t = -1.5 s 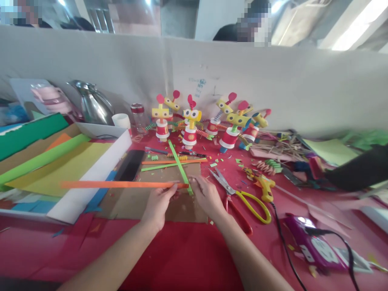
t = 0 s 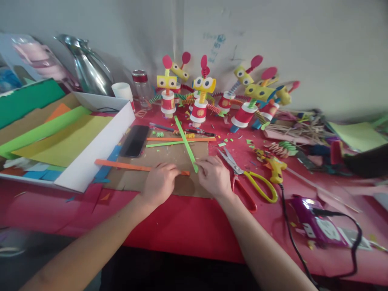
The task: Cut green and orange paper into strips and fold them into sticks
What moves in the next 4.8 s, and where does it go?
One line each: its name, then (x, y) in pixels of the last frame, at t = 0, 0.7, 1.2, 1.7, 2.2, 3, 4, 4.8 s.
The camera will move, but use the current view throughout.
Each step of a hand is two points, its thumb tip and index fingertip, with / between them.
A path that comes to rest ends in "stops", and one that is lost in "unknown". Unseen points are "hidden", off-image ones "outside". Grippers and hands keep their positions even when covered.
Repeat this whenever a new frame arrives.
orange paper strip: (142, 168) (146, 172) (137, 174) (142, 175) stops
yellow hot glue gun: (275, 168) (275, 168) (275, 160) (277, 158) (228, 174) (219, 172) (217, 170) (216, 169)
left hand: (174, 174)/(182, 177) (179, 172)/(186, 173) (180, 168)/(186, 168) (182, 172)/(186, 174) (181, 173)/(185, 177) stops
right hand: (198, 168)/(192, 165) (204, 161)/(198, 159) (268, 158)/(273, 158) (266, 164)/(275, 162) (220, 180)/(228, 178) (215, 180)/(220, 175) (215, 179)/(220, 173) (215, 177)/(220, 170)

